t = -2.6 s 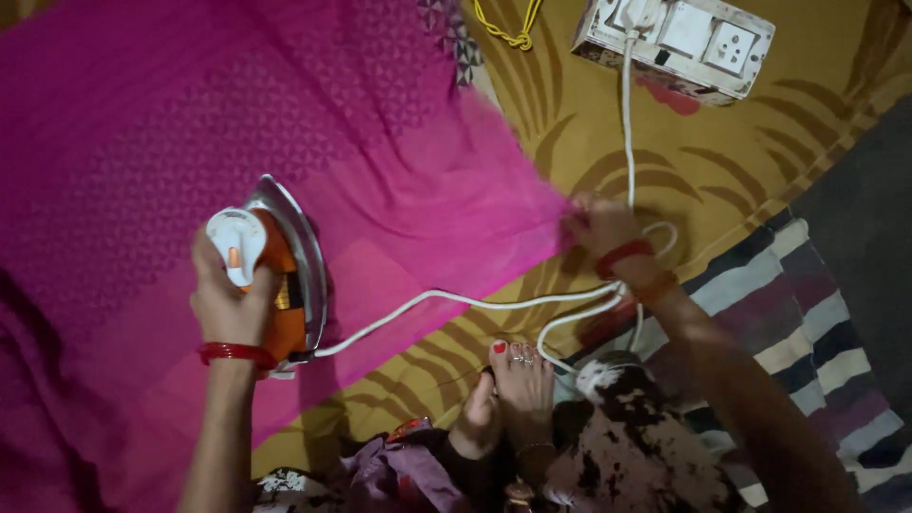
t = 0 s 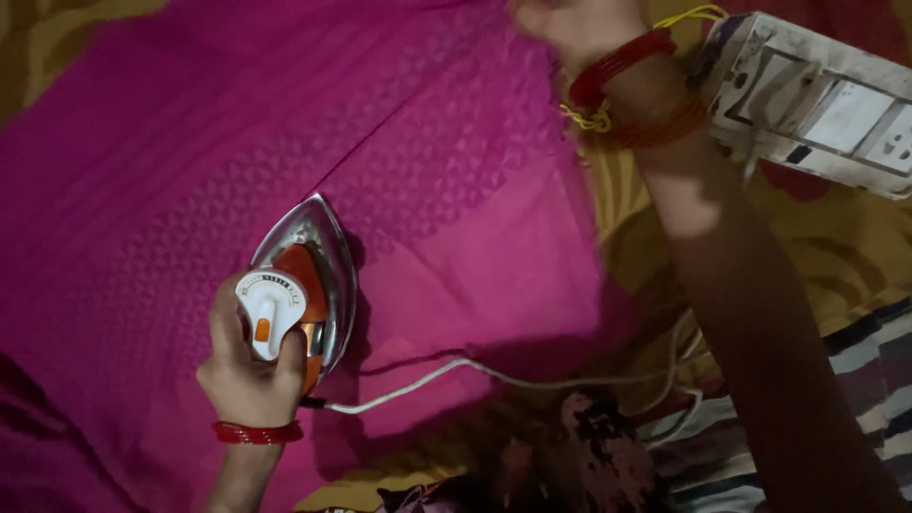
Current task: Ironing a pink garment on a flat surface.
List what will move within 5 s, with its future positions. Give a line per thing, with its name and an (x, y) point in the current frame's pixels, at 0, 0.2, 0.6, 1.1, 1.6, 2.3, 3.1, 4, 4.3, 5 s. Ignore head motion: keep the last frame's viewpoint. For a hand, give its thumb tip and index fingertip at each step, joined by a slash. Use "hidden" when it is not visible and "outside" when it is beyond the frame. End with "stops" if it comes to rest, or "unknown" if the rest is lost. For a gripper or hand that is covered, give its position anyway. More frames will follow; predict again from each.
orange and white electric iron: (299, 292) (299, 290) (289, 292) (300, 285) (298, 281) (313, 296) (355, 236) (409, 192) (464, 202) (492, 208)
pink patterned garment: (285, 228) (282, 236) (274, 255) (239, 286) (230, 288) (251, 274) (256, 269) (300, 268) (261, 285) (261, 285)
left hand: (285, 323)/(236, 272) (287, 322)/(235, 271) (272, 311)/(221, 259) (282, 289)/(229, 230) (282, 280)/(230, 221) (304, 315)/(275, 250) (363, 243)/(356, 176) (421, 193)/(427, 127) (478, 191)/(474, 135) (386, 263)/(339, 224)

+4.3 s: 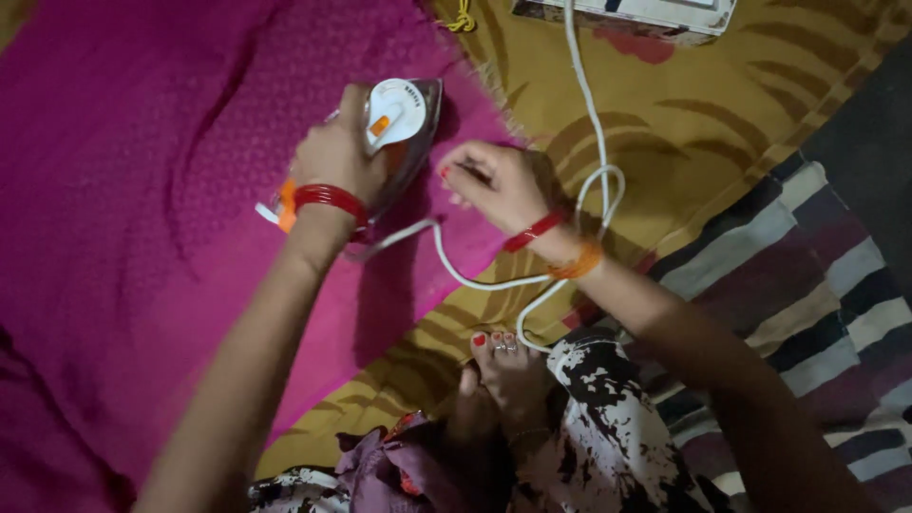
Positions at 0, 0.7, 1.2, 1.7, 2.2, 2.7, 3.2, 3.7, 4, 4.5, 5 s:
orange and white electric iron: (370, 154) (383, 143) (460, 157) (382, 100) (429, 119) (418, 108) (436, 166) (430, 192) (414, 173) (375, 229) (324, 230)
pink patterned garment: (207, 192) (207, 192) (207, 192) (207, 192) (224, 230) (226, 243) stops
left hand: (381, 144)/(366, 93) (321, 231)/(275, 198) (327, 228)/(279, 192) (458, 274)/(442, 239) (516, 204)/(517, 187) (549, 261)/(558, 246) (318, 285)/(283, 255) (291, 312)/(248, 282) (279, 334)/(231, 309) stops
right hand: (449, 173)/(446, 171) (358, 147)/(359, 135) (453, 168)/(456, 116) (372, 96)/(371, 45) (422, 122)/(425, 83) (426, 112)/(413, 87) (434, 196)/(415, 161) (427, 235)/(407, 178) (395, 209)/(412, 151) (378, 278)/(366, 217) (319, 277)/(326, 216)

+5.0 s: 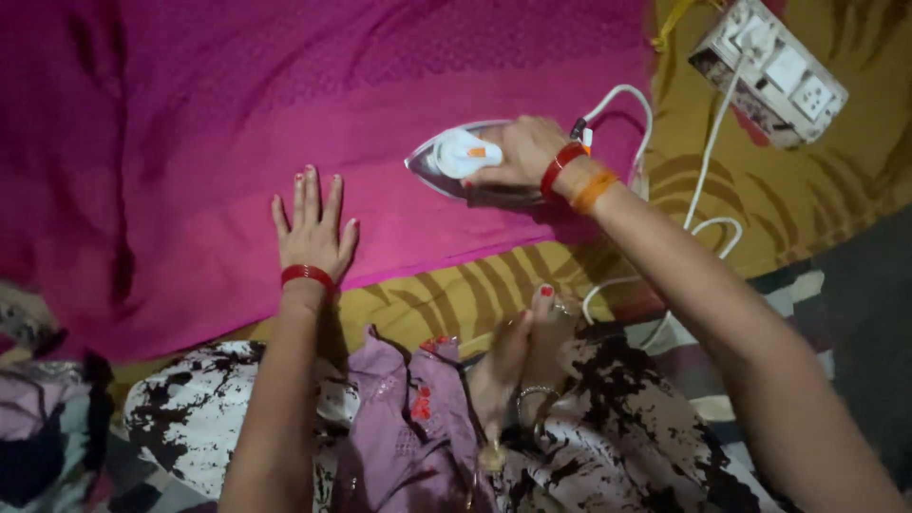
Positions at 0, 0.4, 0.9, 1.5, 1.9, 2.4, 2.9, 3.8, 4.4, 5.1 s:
orange and white electric iron: (487, 160) (508, 201) (410, 193) (369, 224) (384, 153) (452, 175) (443, 168) (418, 154) (401, 234) (351, 139)
left hand: (351, 220)/(330, 176) (297, 231)/(273, 185) (290, 227)/(264, 183) (290, 229)/(264, 186) (293, 226)/(266, 185) (299, 226)/(272, 183) (300, 228)/(275, 186) (307, 228)/(281, 188) (301, 199)/(260, 150) (309, 199)/(264, 145)
right hand: (466, 189)/(484, 154) (526, 220)/(520, 190) (404, 205)/(418, 171) (348, 243)/(374, 210) (365, 164)/(389, 127) (440, 193)/(468, 164) (431, 166)/(455, 131) (406, 169)/(414, 135) (388, 257)/(404, 219) (333, 134)/(367, 107)

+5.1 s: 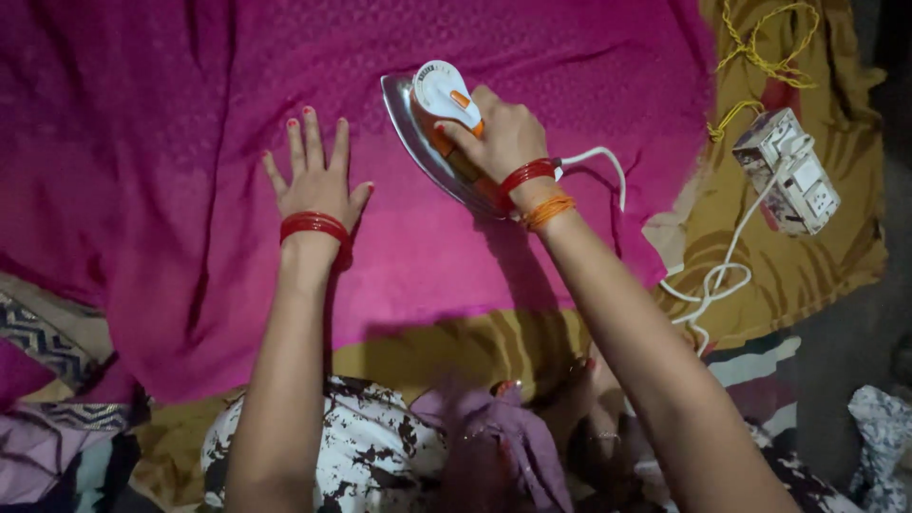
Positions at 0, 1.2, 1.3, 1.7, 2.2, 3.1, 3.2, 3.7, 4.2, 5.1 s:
orange and white electric iron: (449, 140) (503, 266) (536, 265) (485, 259) (515, 250) (448, 180) (443, 196) (406, 86) (424, 174) (420, 165)
left hand: (370, 187)/(339, 120) (364, 225)/(343, 120) (364, 225)/(344, 119) (361, 226)/(345, 119) (359, 218)/(346, 115) (365, 190)/(328, 104) (361, 186)/(324, 102) (360, 186)/(324, 100) (330, 168)/(318, 105) (430, 125)/(424, 122)
right hand: (438, 130)/(472, 115) (507, 306)/(504, 275) (537, 306)/(538, 274) (484, 297)/(496, 268) (512, 275)/(530, 252) (440, 185)/(465, 155) (432, 209)/(453, 173) (392, 75)/(434, 57) (408, 181)/(436, 149) (573, 250)/(586, 238)

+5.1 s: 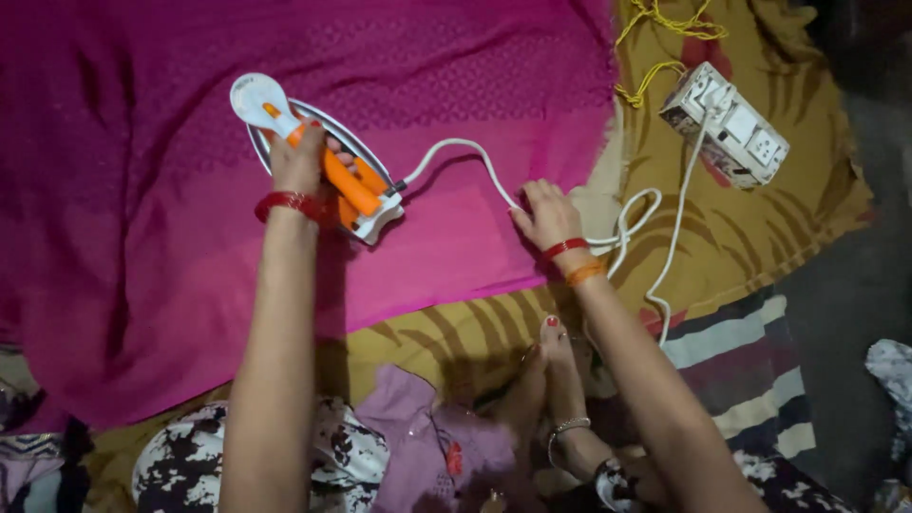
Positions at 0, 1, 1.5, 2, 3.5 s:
orange and white electric iron: (322, 164) (404, 208) (435, 191) (443, 196) (446, 180)
pink patterned garment: (292, 178) (302, 170) (315, 152) (354, 139) (410, 135)
left hand: (317, 123)/(313, 123) (419, 205)/(404, 177) (448, 209)/(449, 175) (445, 217)/(445, 187) (442, 199)/(446, 167)
right hand: (513, 208)/(523, 192) (562, 255)/(562, 253) (559, 246)/(566, 240) (548, 234)/(568, 228) (565, 161)/(584, 160)

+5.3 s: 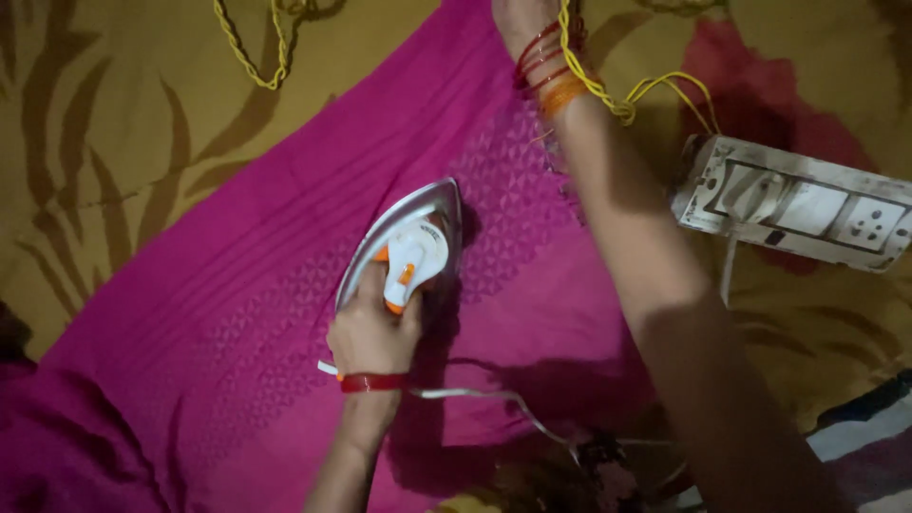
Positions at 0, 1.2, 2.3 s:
orange and white electric iron: (399, 268) (359, 258) (403, 243)
pink patterned garment: (349, 313) (274, 396) (241, 425)
left hand: (412, 284)/(386, 266) (204, 245)/(147, 230) (26, 234)/(10, 239)
right hand: outside (355, 272)/(348, 220) (399, 270)/(409, 199)

